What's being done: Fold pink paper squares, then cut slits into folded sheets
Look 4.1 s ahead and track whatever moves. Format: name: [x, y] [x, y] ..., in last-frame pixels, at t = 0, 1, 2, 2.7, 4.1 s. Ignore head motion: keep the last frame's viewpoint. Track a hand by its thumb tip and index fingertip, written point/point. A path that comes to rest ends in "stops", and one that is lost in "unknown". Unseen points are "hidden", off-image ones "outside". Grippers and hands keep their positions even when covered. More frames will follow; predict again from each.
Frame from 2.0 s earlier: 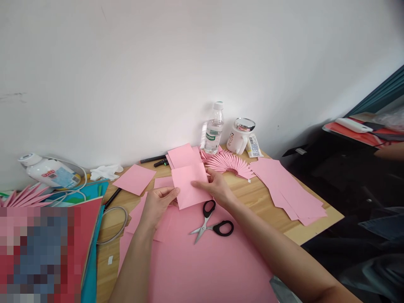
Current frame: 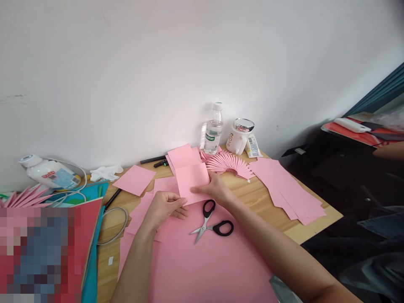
pink paper sheet: [193, 183] [196, 183] [191, 180] [188, 180] [203, 241]
left hand: [189, 199]/[186, 205] [189, 197]/[187, 204] [187, 196]/[185, 205] [182, 195]/[182, 203] [196, 204]/[186, 220]
right hand: [191, 190]/[195, 175] [196, 179]/[198, 175] [196, 184]/[194, 173] [203, 175]/[204, 174] [203, 223]/[194, 209]

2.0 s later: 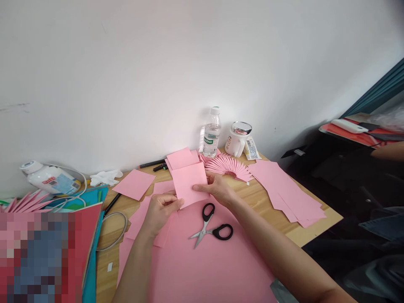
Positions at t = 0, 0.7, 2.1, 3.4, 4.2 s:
pink paper sheet: [191, 184] [187, 183] [201, 248] [191, 221] [162, 203]
left hand: [186, 201]/[184, 209] [181, 199]/[181, 207] [196, 208]/[186, 224] [181, 196]/[178, 207] [154, 186]/[154, 193]
right hand: [195, 188]/[193, 177] [202, 179]/[203, 177] [203, 227]/[194, 213] [198, 200]/[194, 194] [206, 182]/[201, 181]

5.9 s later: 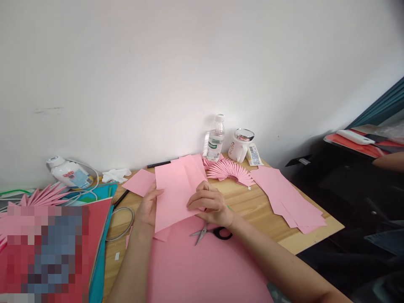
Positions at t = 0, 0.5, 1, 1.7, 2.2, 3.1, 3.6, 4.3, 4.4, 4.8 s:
pink paper sheet: [175, 194] [190, 189] [187, 194] [185, 199] [185, 200] [190, 212] [191, 213] [192, 189] [192, 189] [190, 194]
left hand: [166, 190]/[166, 175] [172, 188]/[183, 184] [180, 190]/[180, 186] [179, 187]/[178, 191] [175, 184]/[172, 195] [184, 195]/[185, 193] [184, 195]/[185, 202] [180, 190]/[182, 192] [181, 191]/[183, 191] [178, 188]/[180, 191]
right hand: [194, 208]/[190, 213] [199, 181]/[201, 185] [197, 185]/[198, 179] [193, 188]/[193, 183] [193, 189]/[192, 184] [192, 197]/[201, 197] [194, 191]/[199, 195] [199, 183]/[200, 177] [199, 183]/[200, 177] [196, 187]/[197, 182]

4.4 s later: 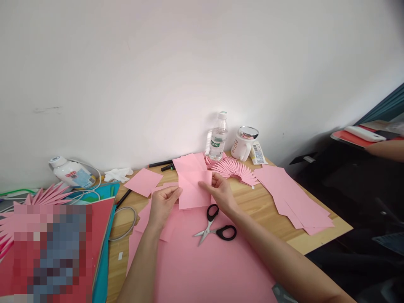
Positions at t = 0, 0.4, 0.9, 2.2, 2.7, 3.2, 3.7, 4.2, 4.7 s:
pink paper sheet: [194, 189] [192, 194] [191, 194] [192, 195] [191, 195] [191, 196] [188, 194] [185, 192] [192, 190]
left hand: [183, 191]/[185, 191] [180, 188]/[181, 191] [180, 189]/[181, 193] [179, 188]/[182, 190] [178, 188]/[180, 191] [177, 187]/[179, 193] [174, 186]/[177, 190] [171, 185]/[173, 189] [180, 188]/[178, 196]
right hand: [201, 184]/[203, 177] [198, 187]/[199, 181] [198, 187]/[198, 182] [197, 187]/[197, 183] [201, 182]/[201, 185] [203, 178]/[208, 188] [198, 183]/[209, 193] [198, 186]/[203, 192] [203, 179]/[206, 185]

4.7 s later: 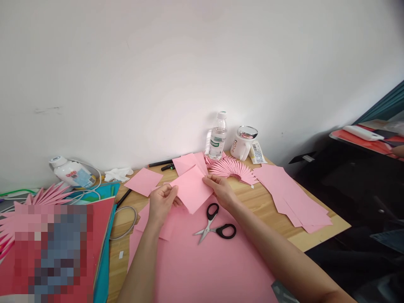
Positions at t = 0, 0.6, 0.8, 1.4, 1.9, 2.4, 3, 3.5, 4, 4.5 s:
pink paper sheet: [192, 189] [196, 225] [197, 226] [191, 215] [197, 217] [190, 193] [176, 202] stops
pink paper sheet: [190, 162] [190, 162] [190, 162] [190, 162] [190, 162] [190, 162] [190, 162] [194, 173] [196, 168] hidden
left hand: [180, 187]/[178, 195] [195, 202]/[191, 205] [194, 202]/[189, 206] [185, 195]/[179, 199] [186, 198]/[183, 202] [171, 188]/[169, 192] [153, 187]/[152, 182] [178, 188]/[178, 188] [179, 185]/[180, 187] [171, 180]/[180, 184]
right hand: [203, 178]/[205, 184] [194, 203]/[198, 206] [195, 203]/[200, 205] [204, 186]/[206, 191] [195, 194]/[200, 198] [205, 176]/[206, 184] [207, 187]/[209, 176] [209, 183]/[210, 177] [211, 179]/[204, 174] unknown

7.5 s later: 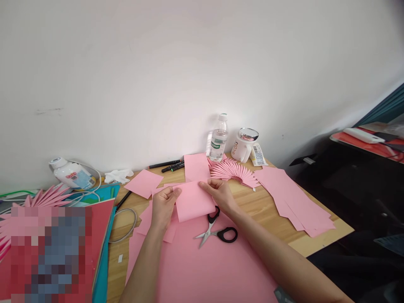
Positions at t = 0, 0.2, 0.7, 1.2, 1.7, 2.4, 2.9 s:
right hand: [201, 183]/[211, 193] [201, 183]/[212, 193] [201, 183]/[213, 193] [201, 183]/[204, 190] stops

